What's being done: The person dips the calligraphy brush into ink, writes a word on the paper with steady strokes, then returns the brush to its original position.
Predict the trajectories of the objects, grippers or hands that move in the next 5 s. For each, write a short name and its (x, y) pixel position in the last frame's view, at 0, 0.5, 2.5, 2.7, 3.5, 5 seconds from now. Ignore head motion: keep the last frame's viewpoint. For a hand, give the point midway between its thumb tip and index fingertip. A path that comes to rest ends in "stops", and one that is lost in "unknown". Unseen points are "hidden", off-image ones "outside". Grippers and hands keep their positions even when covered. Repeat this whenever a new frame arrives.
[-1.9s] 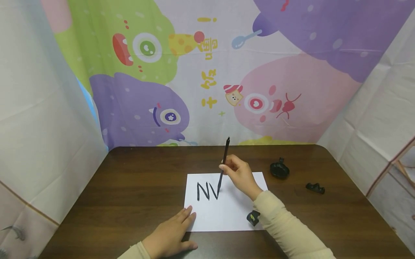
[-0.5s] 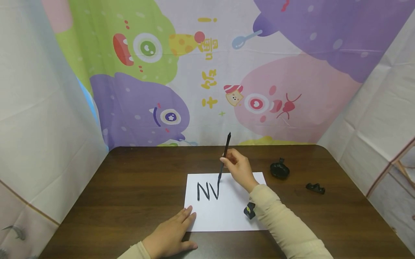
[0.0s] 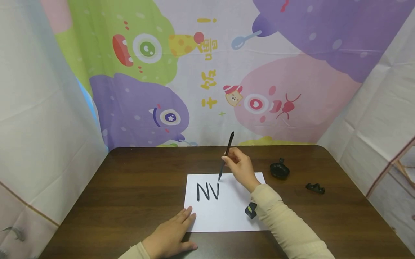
black calligraphy brush: (226, 157) (228, 158) (227, 167) (227, 168) (226, 172) (236, 157)
right hand: (221, 155) (222, 157) (221, 167) (221, 169) (222, 172) (230, 157)

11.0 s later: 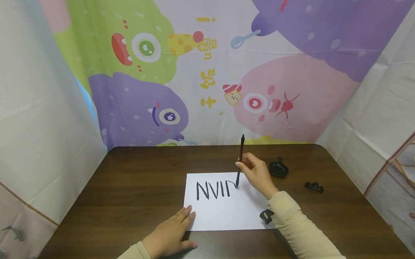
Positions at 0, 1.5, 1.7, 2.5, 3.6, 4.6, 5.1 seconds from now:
black calligraphy brush: (240, 161) (231, 166) (235, 163) (248, 156) (247, 158) (246, 161) (246, 163)
right hand: (234, 160) (226, 166) (228, 163) (241, 156) (240, 158) (240, 160) (239, 162)

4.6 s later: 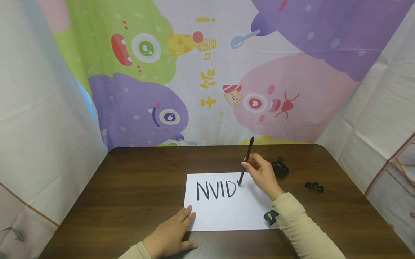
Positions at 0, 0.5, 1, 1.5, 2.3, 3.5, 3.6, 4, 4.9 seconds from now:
black calligraphy brush: (246, 161) (246, 163) (245, 165) (244, 167) (250, 164) (258, 155) (257, 156) (256, 157) (252, 161)
right hand: (240, 161) (239, 162) (238, 165) (238, 167) (243, 164) (251, 155) (250, 156) (249, 157) (246, 161)

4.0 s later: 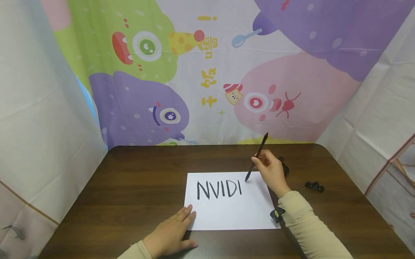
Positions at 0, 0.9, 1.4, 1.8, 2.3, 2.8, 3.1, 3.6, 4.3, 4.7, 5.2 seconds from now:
black calligraphy brush: (257, 157) (253, 161) (252, 163) (251, 166) (256, 160) (261, 154) (261, 155) (261, 156) (262, 159) (262, 161) (264, 163)
right hand: (249, 157) (246, 161) (245, 164) (244, 165) (248, 161) (253, 156) (254, 155) (254, 157) (255, 159) (255, 161) (256, 163)

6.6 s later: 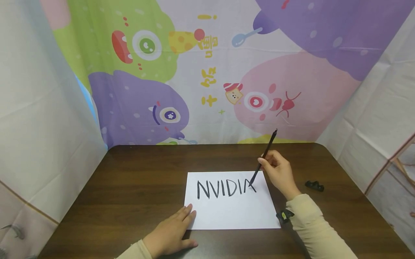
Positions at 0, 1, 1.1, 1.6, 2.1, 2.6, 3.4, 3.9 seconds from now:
black calligraphy brush: (263, 157) (259, 159) (259, 160) (259, 160) (261, 160) (261, 160) (266, 157) (275, 151)
right hand: (256, 158) (252, 159) (251, 159) (252, 159) (253, 159) (254, 159) (259, 157) (267, 151)

